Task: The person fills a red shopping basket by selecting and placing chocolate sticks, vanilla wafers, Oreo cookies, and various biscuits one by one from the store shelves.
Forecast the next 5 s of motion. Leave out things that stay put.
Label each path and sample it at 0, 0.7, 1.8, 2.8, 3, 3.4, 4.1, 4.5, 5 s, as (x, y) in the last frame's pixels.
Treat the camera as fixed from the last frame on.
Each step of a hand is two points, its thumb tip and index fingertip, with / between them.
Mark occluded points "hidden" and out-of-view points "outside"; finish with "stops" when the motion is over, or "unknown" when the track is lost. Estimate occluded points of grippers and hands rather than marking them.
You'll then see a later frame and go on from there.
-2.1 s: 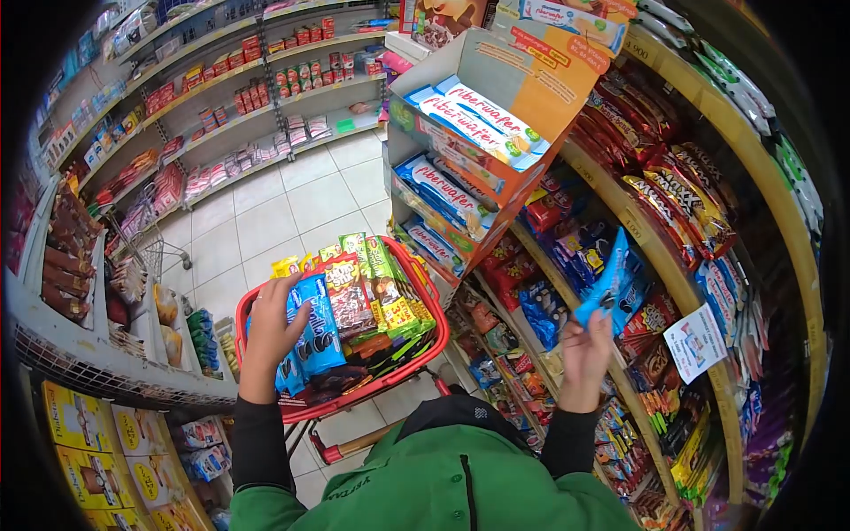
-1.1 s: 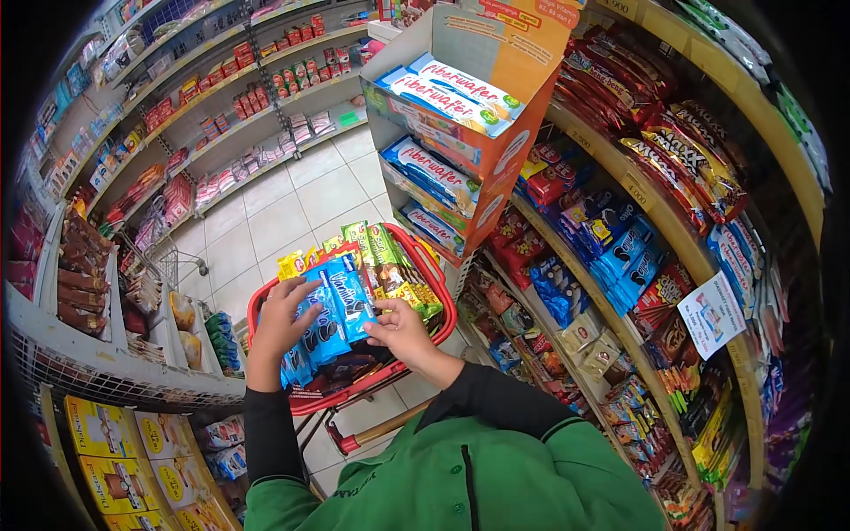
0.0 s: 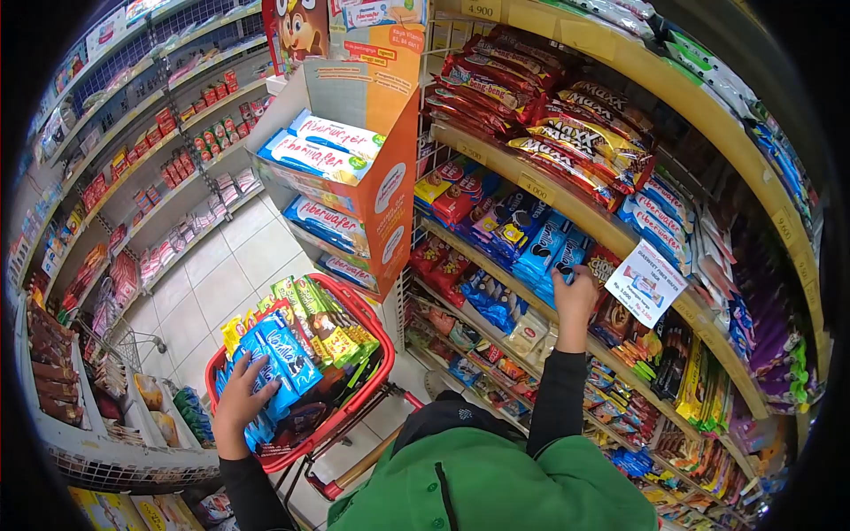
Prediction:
light blue Vanilla wafer pack: (564, 263) (570, 253) (378, 333) (321, 330) stops
light blue Vanilla wafer pack: hidden hidden (556, 272) (556, 272) (556, 272) (556, 272) (562, 273) (559, 274) (453, 316)
left hand: (276, 387)/(263, 360) (278, 390)/(264, 362) (293, 404)/(271, 369) stops
right hand: (557, 269)/(575, 270) (541, 257)/(553, 268) (424, 354)/(418, 335) (438, 328)/(435, 315) (521, 287)/(524, 276) (563, 283)/(572, 283) (573, 274)/(576, 276) (575, 283)/(574, 285) (486, 335)/(489, 322)

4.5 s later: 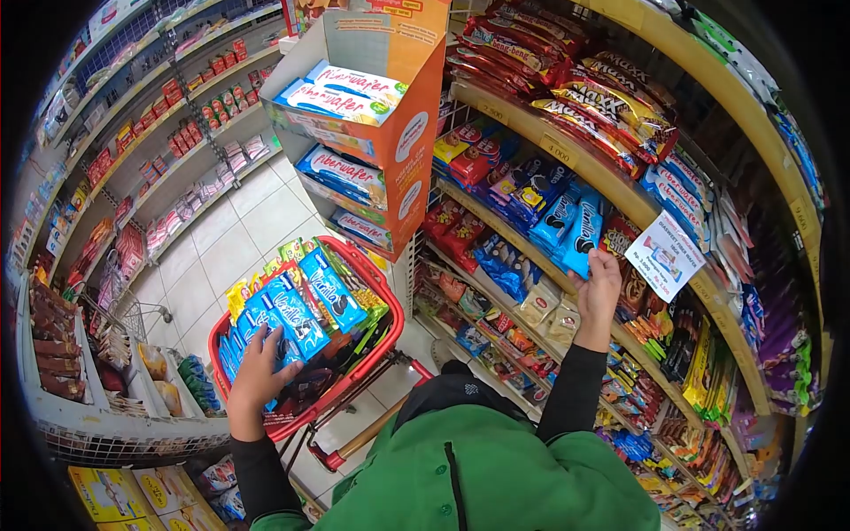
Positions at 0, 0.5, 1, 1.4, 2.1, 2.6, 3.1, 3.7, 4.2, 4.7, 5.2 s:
light blue Vanilla wafer pack: (582, 236) (477, 269) (332, 290) (326, 291) (331, 291) (331, 291) (331, 291) (331, 291) (331, 291) (331, 291) hidden
light blue Vanilla wafer pack: hidden (580, 235) (580, 235) (580, 235) (580, 235) (580, 235) (583, 230) (567, 242) (522, 255) (435, 311) (326, 290)
right hand: (594, 251)/(592, 253) (505, 296)/(509, 282) (364, 308)/(350, 290) (350, 307)/(347, 292) (577, 239)/(582, 233) (554, 214)/(594, 221) (563, 222)/(572, 237) (579, 255)/(585, 252) (525, 277)/(534, 253) (442, 318)/(425, 298) (330, 299)/(334, 278)

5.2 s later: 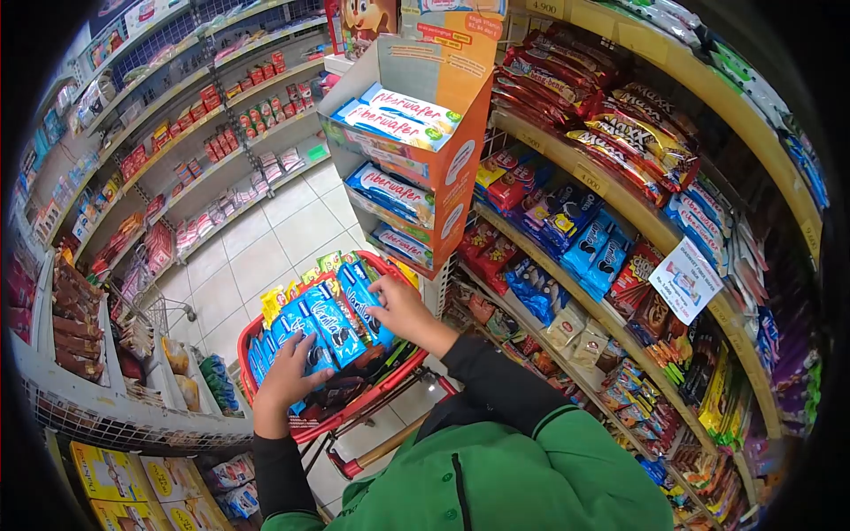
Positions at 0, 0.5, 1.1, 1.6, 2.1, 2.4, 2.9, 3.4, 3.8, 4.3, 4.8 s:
light blue Vanilla wafer pack: (606, 264) (606, 264) (606, 264) (609, 263) (621, 266) (609, 255) (583, 262) (556, 266) (448, 307) (364, 306) (362, 306)
right hand: (369, 310)/(375, 290) (400, 307)/(397, 291) (604, 273)/(621, 274) (604, 278)/(620, 278) (620, 281)/(621, 272) (594, 287)/(606, 260) (559, 312)/(577, 259) (538, 313)/(547, 267) (465, 356)/(450, 321) (383, 331)/(386, 310) (514, 278)/(516, 262)

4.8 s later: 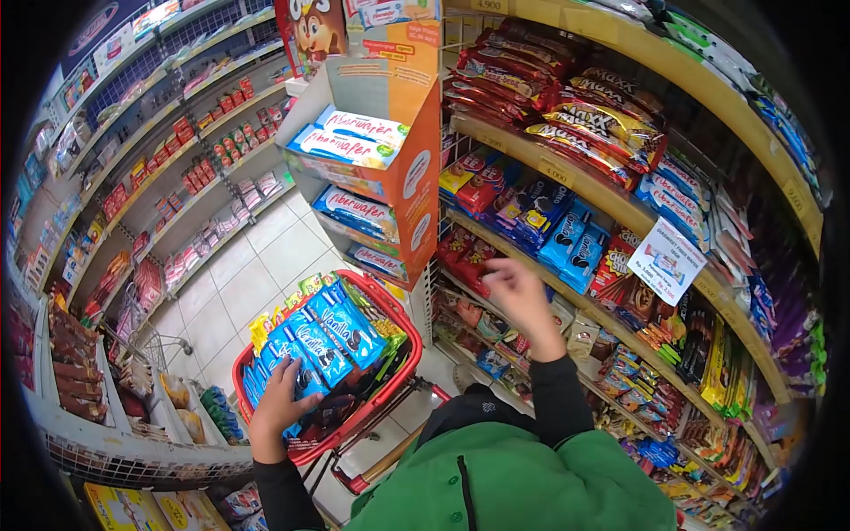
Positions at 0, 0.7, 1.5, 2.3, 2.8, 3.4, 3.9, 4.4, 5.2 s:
light blue Vanilla wafer pack: (584, 258) (584, 258) (595, 239) (471, 293) (374, 316) (342, 322) stops
dark blue Oreo pack: hidden hidden hidden (542, 209) (542, 209) (542, 209) (542, 209) (543, 197) (455, 289)
right hand: (489, 281)/(489, 265) (565, 238)/(580, 233) (599, 244)/(609, 236) (469, 324)/(460, 305) (393, 336)/(383, 315) (372, 335)/(373, 316) (535, 197)/(563, 197) (528, 203)/(562, 200) (461, 315)/(458, 294)

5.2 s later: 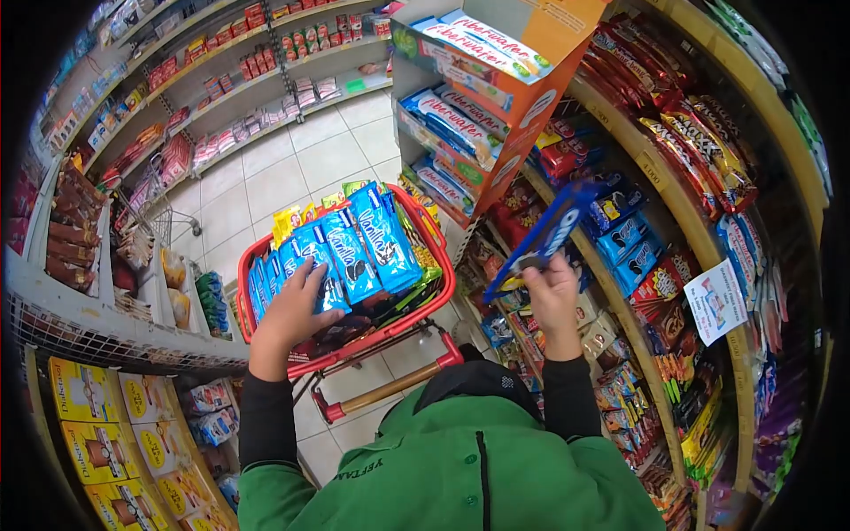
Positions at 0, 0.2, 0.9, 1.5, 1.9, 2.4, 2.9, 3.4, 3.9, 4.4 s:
dark blue Oreo pack: (542, 240) (483, 267) (413, 285) (387, 301) (404, 295) stops
dark blue Oreo pack: (612, 208) (612, 208) (612, 208) (612, 208) (612, 208) (612, 208) (622, 201) (634, 234) (599, 220) (569, 240)
right hand: (526, 271)/(528, 248) (478, 294)/(477, 278) (475, 284)/(469, 269) (432, 291)/(423, 281) (454, 284)/(456, 268) (622, 212)/(628, 214) (605, 204)/(636, 214) (640, 246)/(647, 238) (626, 259)/(632, 246) (610, 264)/(613, 249)

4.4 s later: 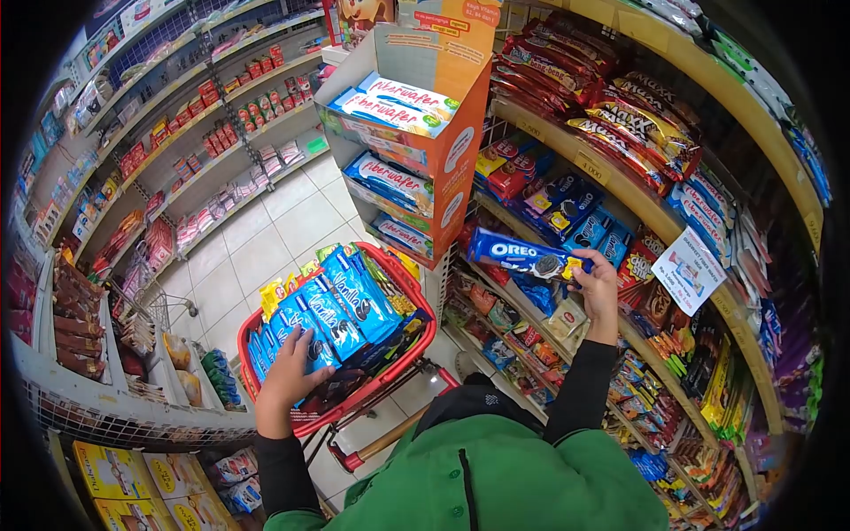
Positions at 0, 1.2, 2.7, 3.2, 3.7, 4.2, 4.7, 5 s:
dark blue Oreo pack: (527, 256) (382, 351) (387, 352) (387, 352) (387, 352) (387, 352) hidden hidden
dark blue Oreo pack: (570, 211) (570, 211) (583, 208) (583, 218) (557, 232) (503, 320) (416, 333) (390, 350)
right hand: (573, 268)/(573, 252) (422, 324)/(422, 308) (559, 212)/(572, 236) (586, 240)/(578, 244) (549, 280)/(551, 266) (538, 300)/(537, 288) (461, 320)/(452, 310) (428, 330)/(424, 313)

